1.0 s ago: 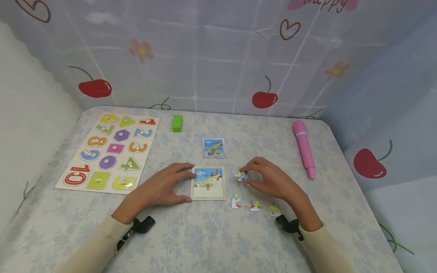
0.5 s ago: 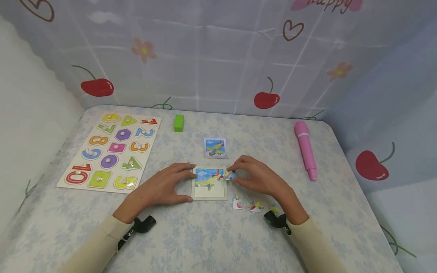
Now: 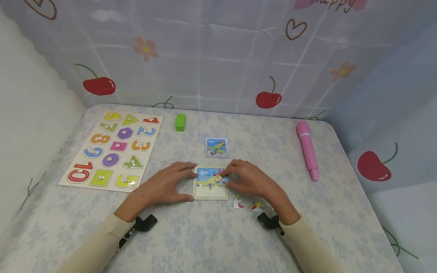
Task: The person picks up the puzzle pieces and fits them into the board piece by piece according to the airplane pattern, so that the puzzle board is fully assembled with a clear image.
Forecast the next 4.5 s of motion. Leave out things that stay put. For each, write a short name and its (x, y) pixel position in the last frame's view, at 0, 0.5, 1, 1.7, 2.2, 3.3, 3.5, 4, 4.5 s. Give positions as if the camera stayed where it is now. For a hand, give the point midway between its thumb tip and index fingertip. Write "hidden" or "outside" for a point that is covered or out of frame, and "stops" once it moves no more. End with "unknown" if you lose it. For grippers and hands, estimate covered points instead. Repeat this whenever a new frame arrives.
right hand: (226, 182) (223, 184) (222, 184) (223, 184) (237, 184) (241, 198) (240, 202) stops

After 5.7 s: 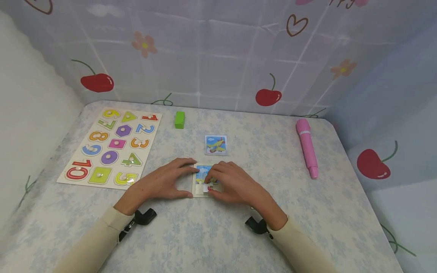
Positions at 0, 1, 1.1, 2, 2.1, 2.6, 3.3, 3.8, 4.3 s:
right hand: (209, 189) (202, 190) (202, 190) (206, 188) (209, 186) (226, 185) (242, 189) (252, 197) (257, 204)

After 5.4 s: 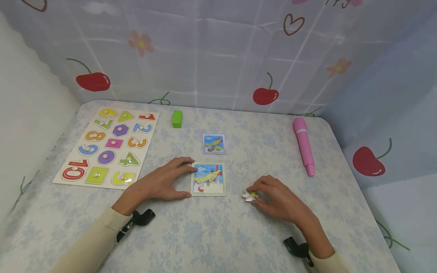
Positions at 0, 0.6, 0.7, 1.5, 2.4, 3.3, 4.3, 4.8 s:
yellow, red and white puzzle piece: (250, 196) (236, 194) (232, 192) (217, 188) (209, 188) stops
right hand: (252, 199) (238, 196) (235, 194) (219, 189) (212, 189) (212, 191) (259, 193) (272, 206)

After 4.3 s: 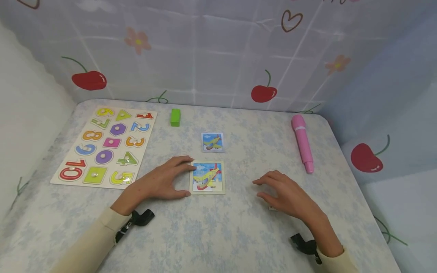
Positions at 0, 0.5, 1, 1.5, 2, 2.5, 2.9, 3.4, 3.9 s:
puzzle piece with yellow wing tip: (272, 208) (273, 205) (273, 203) (268, 202) (256, 197) (237, 187) (224, 186) (219, 185) hidden
right hand: (258, 191) (271, 204) (274, 206) (269, 204) (257, 200) (238, 190) (227, 189) (222, 189) unknown

